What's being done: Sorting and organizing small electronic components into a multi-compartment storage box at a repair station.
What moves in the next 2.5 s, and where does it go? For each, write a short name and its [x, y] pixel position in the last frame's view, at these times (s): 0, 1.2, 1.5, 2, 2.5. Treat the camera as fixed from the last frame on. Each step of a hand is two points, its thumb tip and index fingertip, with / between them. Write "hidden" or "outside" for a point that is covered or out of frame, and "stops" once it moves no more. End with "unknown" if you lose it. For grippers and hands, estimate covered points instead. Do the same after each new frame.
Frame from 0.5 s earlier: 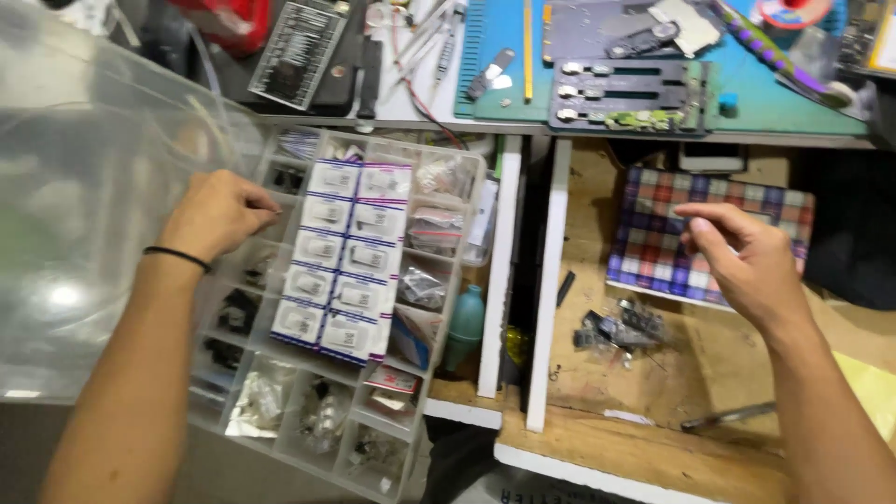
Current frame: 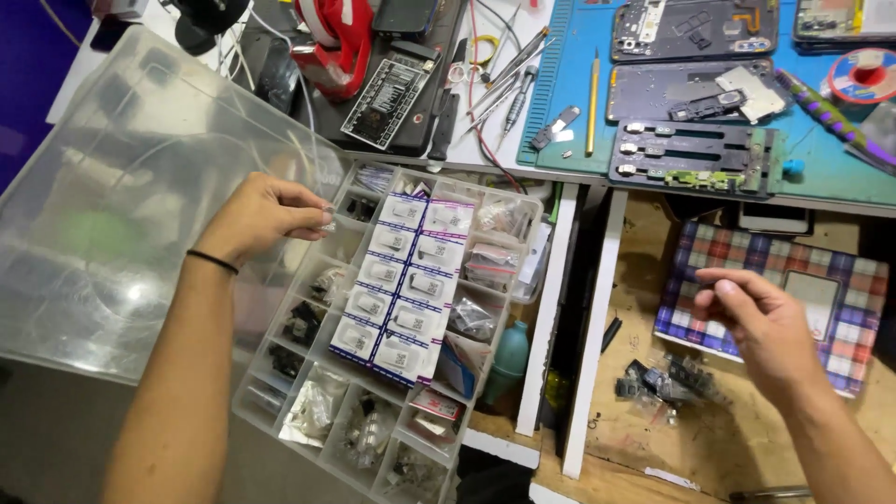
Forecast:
bunch of small silver connectors: [329, 224] [757, 323] [767, 321] stops
left hand: [336, 222]/[339, 216] [740, 319]/[775, 279] [738, 320]/[736, 310] [730, 326]/[722, 318] [760, 330]/[732, 332]
right hand: [721, 291]/[700, 281] [819, 271]/[745, 235] [853, 271]/[752, 234] stops

